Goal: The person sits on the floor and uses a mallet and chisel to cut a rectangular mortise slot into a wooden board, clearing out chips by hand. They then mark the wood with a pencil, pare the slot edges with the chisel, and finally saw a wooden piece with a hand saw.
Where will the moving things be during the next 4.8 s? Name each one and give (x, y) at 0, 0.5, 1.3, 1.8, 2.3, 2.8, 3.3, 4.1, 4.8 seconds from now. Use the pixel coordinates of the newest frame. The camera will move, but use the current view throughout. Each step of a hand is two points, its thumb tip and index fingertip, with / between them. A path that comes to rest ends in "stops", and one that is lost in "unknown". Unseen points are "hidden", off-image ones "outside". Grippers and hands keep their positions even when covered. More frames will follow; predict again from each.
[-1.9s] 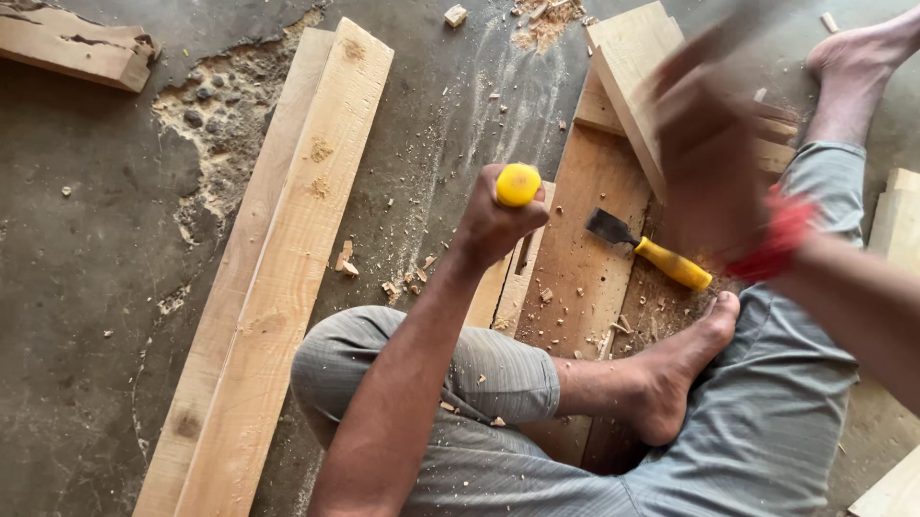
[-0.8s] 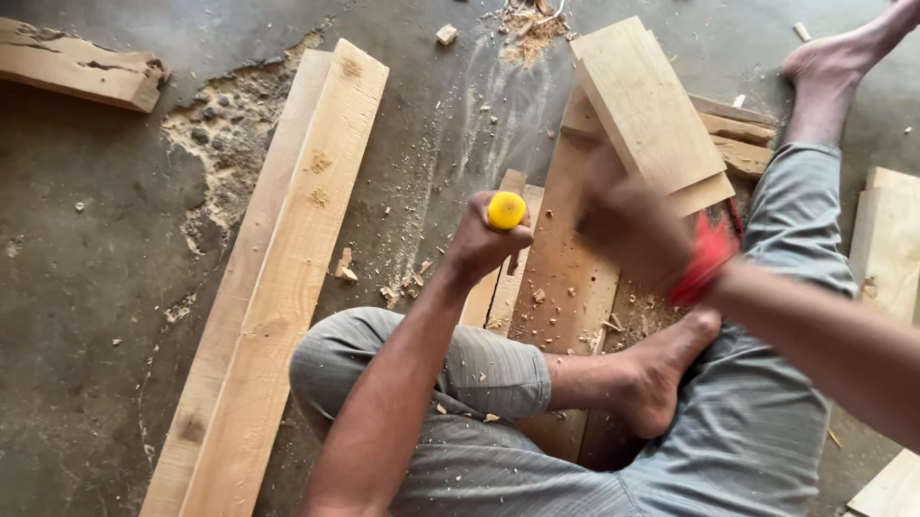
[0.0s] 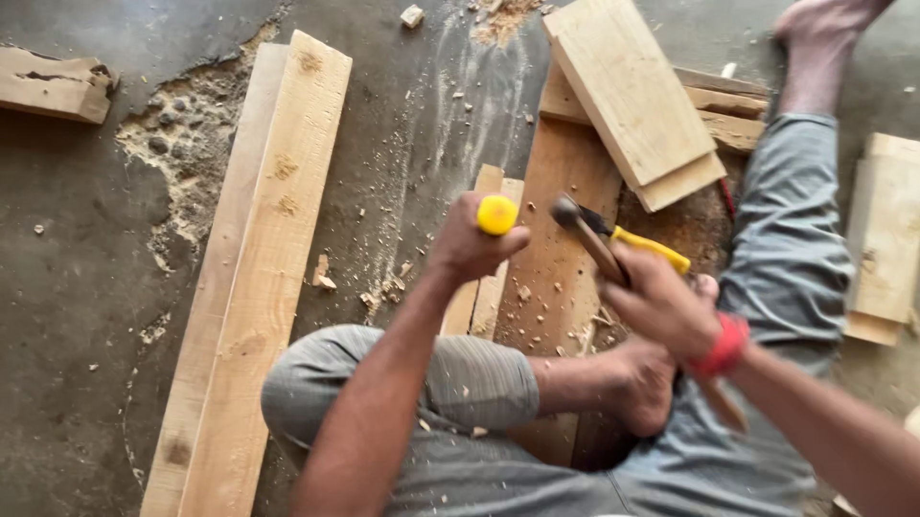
ball-peen hammer with wooden handle: (630, 287) (596, 351) (615, 332) (557, 252) (555, 237) (617, 335) (596, 338) (612, 363) (612, 363)
narrow chisel with bright yellow handle: (494, 223) (348, 278) (499, 225) (500, 238) (486, 226) (497, 204) (383, 180) (414, 235) (394, 261)
wide chisel with orange-yellow handle: (630, 240) (630, 240) (630, 240) (630, 240) (630, 240) (630, 240) (630, 240) (620, 234) (575, 207)
left hand: (524, 228)/(509, 233) (427, 231)/(400, 239) (525, 243)/(503, 240) (521, 248)/(512, 243) (507, 236)/(503, 230) (529, 192)/(522, 197) (425, 165)/(398, 165) (470, 222)/(458, 255) (565, 212)/(579, 121)
right hand: (606, 283)/(614, 283) (594, 366)/(602, 359) (593, 337)/(598, 329) (549, 265)/(565, 250) (553, 247)/(566, 241) (591, 328)/(594, 323) (575, 336)/(590, 329) (629, 255)/(642, 236) (600, 229)/(607, 184)

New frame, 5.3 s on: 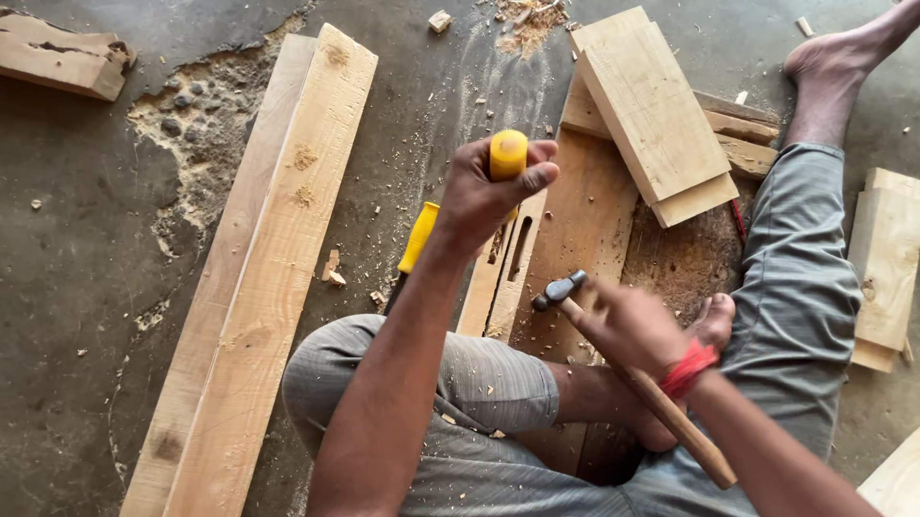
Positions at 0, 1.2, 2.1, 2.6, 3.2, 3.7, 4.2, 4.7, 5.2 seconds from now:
ball-peen hammer with wooden handle: (630, 371) (595, 345) (617, 329) (577, 235) (611, 218) (631, 251) (618, 243) (592, 220) (572, 237)
wide chisel with orange-yellow handle: (506, 167) (524, 184) (516, 199) (512, 218) (512, 215) (499, 198) (511, 208) (510, 218) (519, 236)
left hand: (552, 173)/(543, 159) (557, 185)/(542, 194) (543, 204)/(532, 208) (541, 222)/(538, 210) (535, 226)/(539, 217) (543, 204)/(532, 204) (548, 215)/(530, 215) (550, 227)/(538, 227) (551, 245)/(545, 226)
right hand: (570, 313)/(585, 290) (558, 333)/(570, 303) (576, 310)/(575, 283) (555, 249)/(531, 171) (600, 239)/(598, 164) (625, 262)/(617, 207) (613, 257)/(605, 195) (577, 230)/(569, 157) (563, 264)/(543, 199)

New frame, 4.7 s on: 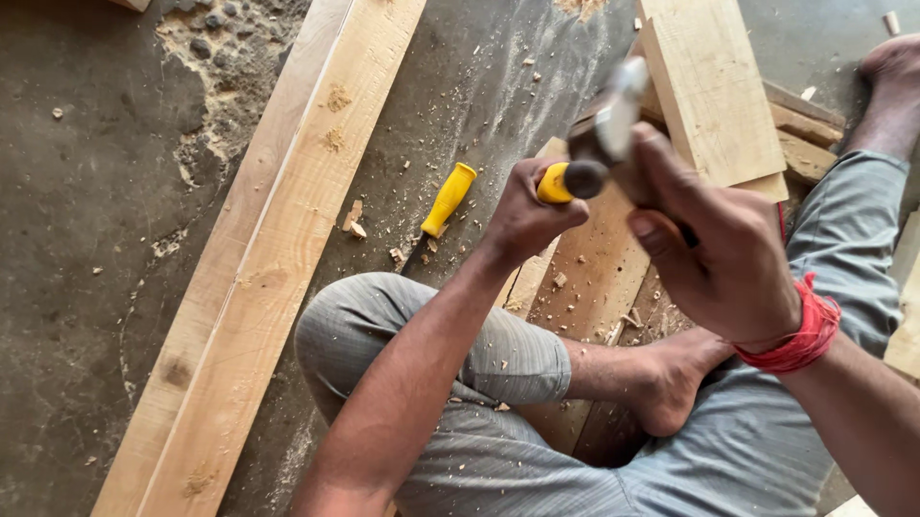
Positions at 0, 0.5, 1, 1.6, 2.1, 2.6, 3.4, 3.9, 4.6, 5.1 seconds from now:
ball-peen hammer with wooden handle: (654, 201) (622, 216) (704, 205) (622, 214) (595, 222) (612, 219) (615, 242) (623, 354) (619, 337) (622, 340)
wide chisel with orange-yellow handle: (553, 190) (557, 209) (549, 195) (544, 188) (542, 193) (542, 211) (540, 220) (580, 153) (607, 165) (602, 172)
left hand: (587, 205)/(575, 204) (586, 225)/(583, 204) (569, 204)/(563, 202) (583, 212)/(579, 200) (559, 216)/(560, 201) (562, 227)/(565, 220) (563, 240)/(565, 222) (632, 159)/(600, 164) (652, 190)/(616, 183) (642, 198)/(618, 189)
right hand: (628, 210)/(636, 130) (604, 245)/(597, 173) (681, 218)/(705, 132) (595, 241)/(591, 173) (580, 235)/(575, 169) (610, 242)/(597, 191) (611, 266)/(610, 206) (604, 339)/(603, 313) (581, 302)/(588, 281) (584, 303)/(591, 283)

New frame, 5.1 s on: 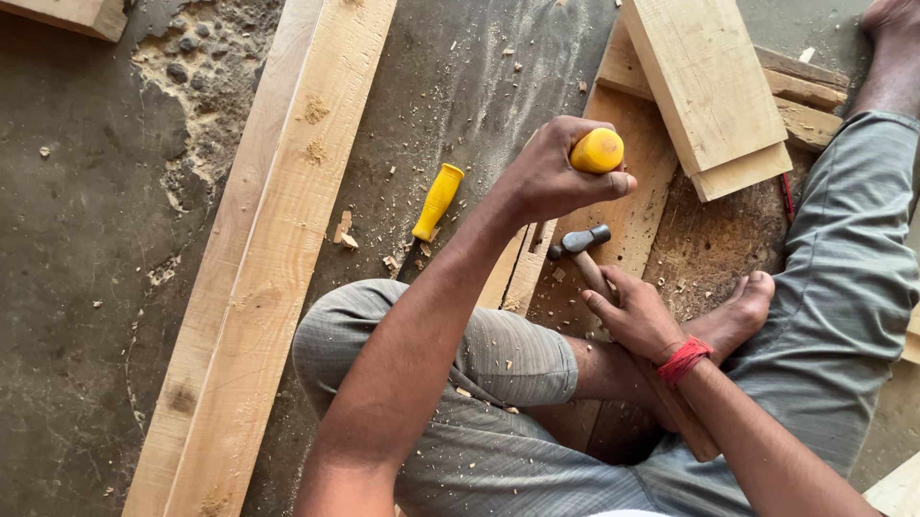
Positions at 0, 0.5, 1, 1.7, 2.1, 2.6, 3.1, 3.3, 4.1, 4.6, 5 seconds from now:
ball-peen hammer with wooden handle: (630, 330) (632, 330) (646, 321) (689, 303) (735, 268) (752, 271) (733, 266) (718, 241) (695, 235) (669, 222) (662, 217)
wide chisel with orange-yellow handle: (589, 161) (592, 170) (579, 168) (587, 164) (586, 173) (601, 155) (593, 175) (586, 177) (576, 187) (570, 197) (552, 191)
left hand: (633, 184)/(607, 177) (618, 190)/(608, 189) (607, 185)/(600, 184) (617, 185)/(608, 180) (614, 190)/(604, 188) (626, 176)/(615, 175) (615, 194)/(608, 193) (611, 195)/(602, 193) (598, 207)/(594, 202) (590, 221)/(589, 208) (571, 216)/(571, 206)
right hand: (587, 295)/(593, 274) (586, 295)/(593, 272) (605, 289)/(607, 281) (651, 280)/(649, 251) (699, 249)/(699, 213) (716, 259)/(712, 206) (697, 257)/(701, 194) (692, 250)/(710, 173) (673, 251)/(697, 166) (633, 242)/(649, 153) (633, 228)/(635, 146)

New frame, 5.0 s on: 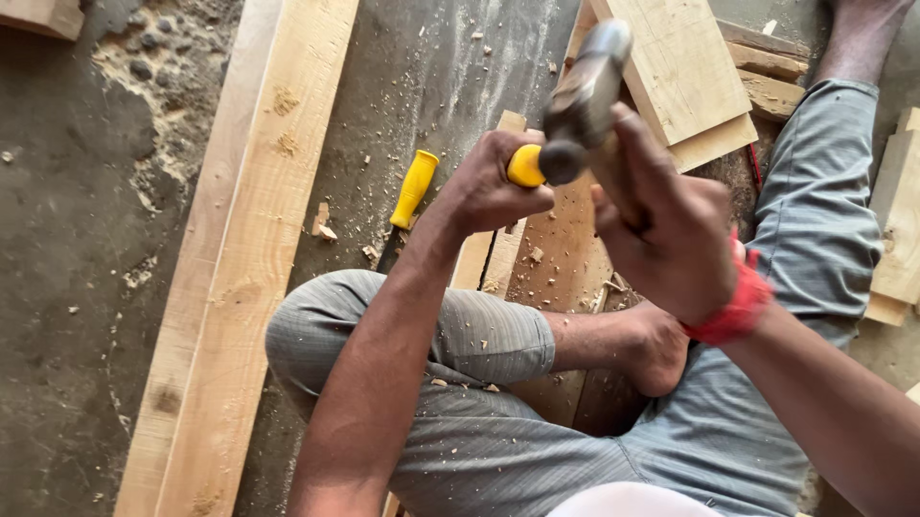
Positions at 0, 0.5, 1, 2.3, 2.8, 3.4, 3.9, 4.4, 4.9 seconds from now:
ball-peen hammer with wooden handle: (625, 187) (620, 184) (595, 180) (746, 124) (641, 275) (668, 310) (674, 192) (650, 166) (641, 335)
wide chisel with orange-yellow handle: (525, 171) (518, 134) (529, 175) (511, 181) (512, 182) (513, 140) (516, 164) (515, 168) (526, 99)
left hand: (544, 194)/(544, 185) (549, 164)/(549, 153) (543, 186)/(536, 185) (521, 208)/(518, 197) (550, 205)/(540, 201) (546, 156)/(544, 151) (537, 184)/(536, 177) (535, 192)/(541, 176) (555, 104)/(546, 114)
right hand: (600, 200)/(594, 117) (598, 202)/(605, 110) (594, 195)/(574, 115) (656, 150)/(659, 137) (606, 276)/(610, 271) (629, 300)/(623, 286) (624, 188)/(637, 181) (602, 170)/(593, 132) (613, 308)/(616, 291)

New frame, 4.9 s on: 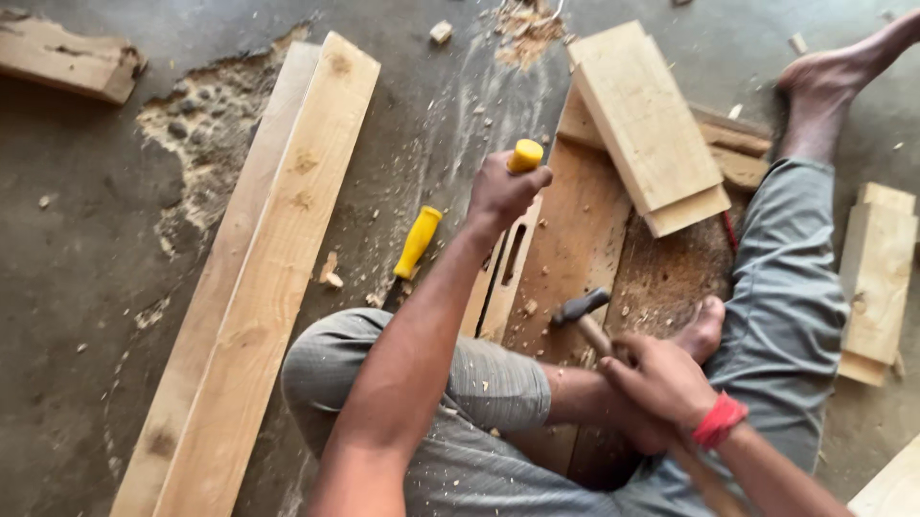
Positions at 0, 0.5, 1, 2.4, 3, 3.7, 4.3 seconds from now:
ball-peen hammer with wooden handle: (632, 388) (633, 395) (633, 395) (587, 253) (633, 328) (607, 359) (598, 355)
narrow chisel with bright yellow handle: (407, 261) (407, 261) (417, 223) (514, 239) (526, 202) (514, 191) (518, 303)
wide chisel with orange-yellow handle: (522, 167) (614, 265) (624, 260) hidden (635, 260) stops
left hand: (548, 171)/(540, 180) (580, 261)/(594, 225) (428, 216)/(414, 200) (532, 248)/(533, 237) (552, 218)/(552, 213) (550, 208)/(539, 198) (542, 311)/(523, 300)
right hand: (605, 361)/(608, 344) (611, 270)/(595, 244) (624, 286)/(631, 250) (576, 282)/(568, 221) (604, 296)/(610, 240) (573, 340)/(569, 302) (566, 341)/(565, 299)

